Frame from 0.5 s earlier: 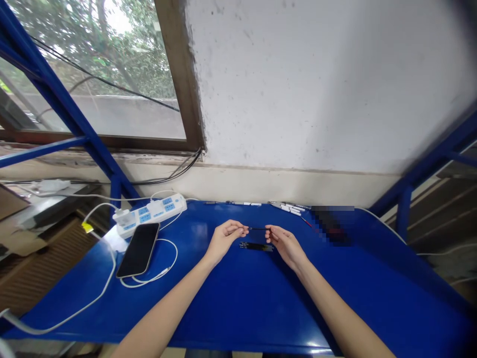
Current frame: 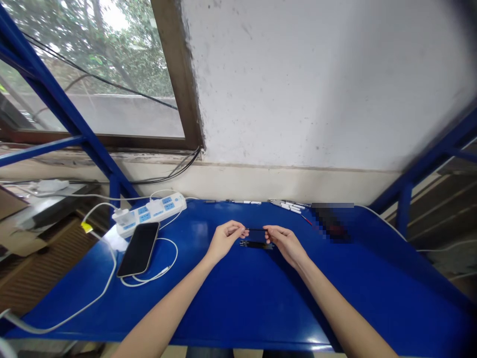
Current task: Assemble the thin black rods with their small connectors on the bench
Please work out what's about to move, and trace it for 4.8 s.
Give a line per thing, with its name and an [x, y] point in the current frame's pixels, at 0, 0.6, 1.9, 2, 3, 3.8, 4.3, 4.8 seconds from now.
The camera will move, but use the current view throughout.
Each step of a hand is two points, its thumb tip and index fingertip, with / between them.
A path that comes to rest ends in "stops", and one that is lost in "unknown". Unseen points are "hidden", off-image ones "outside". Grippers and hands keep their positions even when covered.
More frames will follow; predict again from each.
bunch of thin black rods: [256, 245] [256, 245] [255, 239] [255, 239] [251, 236] [271, 227] stops
left hand: [246, 229]/[245, 229] [241, 225]/[244, 225] [240, 239]/[246, 236] [241, 239]/[246, 235] [247, 248]/[248, 229] [236, 236]/[235, 222] [232, 233]/[234, 219] [228, 231]/[232, 230]
right hand: [269, 230]/[263, 229] [268, 233]/[265, 234] [264, 243]/[256, 238] [263, 242]/[257, 238] [251, 253]/[251, 231] [268, 234]/[272, 221] stops

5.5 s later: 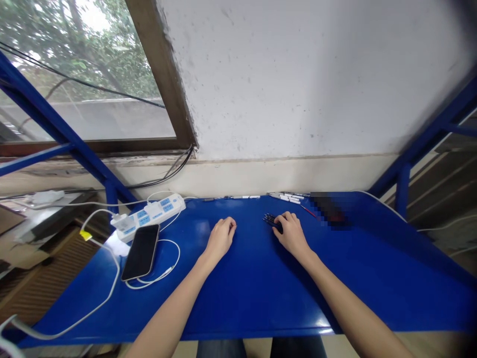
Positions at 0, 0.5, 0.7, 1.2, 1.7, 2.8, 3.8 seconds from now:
thin black rod: hidden [266, 223] [263, 220] [261, 218] [255, 219] [254, 230] [256, 237]
left hand: [233, 226]/[237, 228] [240, 223]/[239, 224] [235, 215]/[234, 225] [239, 218]/[238, 220] [243, 221]/[241, 219] [249, 229]/[248, 231] [230, 227]/[234, 224]
right hand: [276, 226]/[275, 224] [273, 226]/[271, 229] [269, 223]/[270, 227] [272, 220]/[268, 218] [271, 220]/[266, 219] [264, 230]/[259, 230] [261, 239]/[257, 238]

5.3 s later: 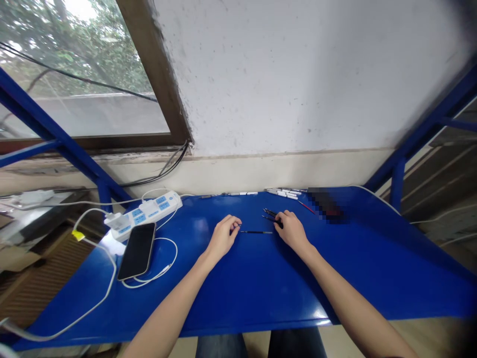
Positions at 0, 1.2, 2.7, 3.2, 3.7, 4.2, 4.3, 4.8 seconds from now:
thin black rod: [271, 219] [260, 213] [253, 229] [257, 224] [255, 230] [253, 233] [253, 233] hidden
left hand: [239, 226]/[242, 225] [236, 215]/[236, 219] [248, 228]/[248, 225] [226, 222]/[229, 219] [228, 222]/[230, 225] [238, 222]/[239, 225] stops
right hand: [277, 223]/[276, 222] [273, 212]/[267, 212] [260, 232]/[255, 233] [266, 226]/[260, 226] [258, 235]/[254, 232] [260, 234]/[253, 235] [259, 235]/[253, 234] [278, 220]/[275, 216]

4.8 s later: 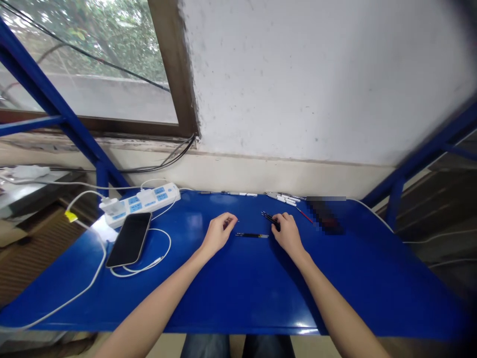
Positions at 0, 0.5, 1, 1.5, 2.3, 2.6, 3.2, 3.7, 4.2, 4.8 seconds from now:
thin black rod: hidden [268, 222] [262, 216] [259, 217] [253, 219] [254, 218] [249, 227] [255, 222] [253, 226] [249, 231]
left hand: [236, 219]/[237, 222] [238, 217]/[233, 229] [238, 216]/[237, 217] [238, 215]/[237, 217] [243, 220]/[239, 218] [243, 220]/[240, 218] [245, 223]/[242, 225] [231, 217]/[234, 217] [223, 221]/[227, 217] [224, 221]/[227, 224]
right hand: [275, 224]/[272, 220] [274, 224]/[273, 225] [268, 217]/[268, 223] [270, 216]/[267, 219] [269, 217]/[261, 217] [269, 217]/[261, 216] [256, 229]/[251, 229] [262, 225]/[258, 226] [261, 227]/[255, 227] [255, 235]/[250, 233]

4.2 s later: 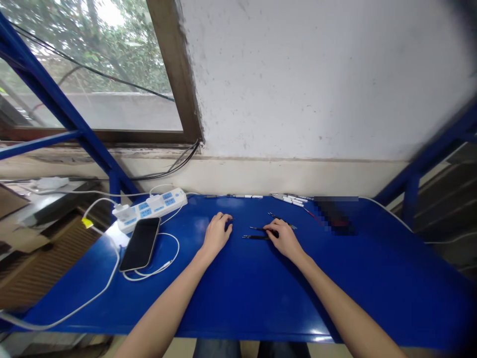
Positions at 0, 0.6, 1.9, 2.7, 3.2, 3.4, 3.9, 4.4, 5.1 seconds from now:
thin black rod: hidden hidden [274, 224] [265, 220] [260, 218] [259, 218] [256, 226] [257, 226] [263, 227]
left hand: [229, 224]/[233, 220] [230, 224]/[233, 227] [242, 227]/[246, 227] [243, 220]/[242, 220] [242, 216]/[241, 222] [246, 220]/[243, 219] [249, 223]/[247, 225] [244, 222]/[247, 220] [232, 224]/[238, 222]
right hand: [268, 230]/[262, 230] [262, 237]/[257, 235] [280, 228]/[279, 227] [276, 219]/[275, 222] [278, 217]/[270, 216] [276, 218]/[267, 217] [268, 226]/[260, 225] [265, 231]/[260, 232] [272, 230]/[265, 228]

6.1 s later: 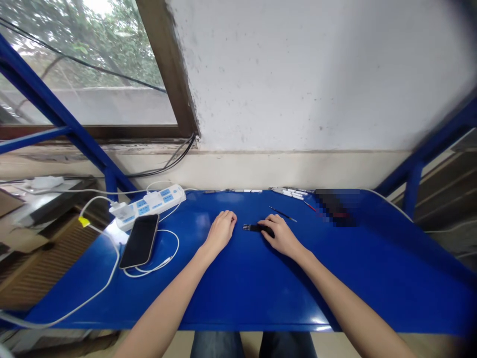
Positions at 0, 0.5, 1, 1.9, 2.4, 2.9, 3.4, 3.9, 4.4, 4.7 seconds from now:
thin black rod: [282, 214] [282, 214] [283, 216] [267, 211] [257, 215] [251, 217] [253, 218] [250, 224] [258, 221] [255, 223]
left hand: [234, 220]/[237, 223] [238, 219]/[241, 220] [244, 220]/[245, 221] [243, 215]/[241, 217] [243, 213]/[240, 213] [243, 214]/[242, 214] [248, 219]/[246, 221] [247, 221]/[247, 222] [240, 225]/[244, 224] [242, 230]/[245, 229]
right hand: [264, 230]/[257, 225] [268, 226]/[262, 221] [290, 219]/[290, 216] [276, 215]/[276, 220] [268, 218]/[270, 225] [266, 222]/[269, 228] [269, 217]/[269, 222] [266, 227]/[264, 229] [272, 224]/[268, 226] [263, 230]/[260, 225]

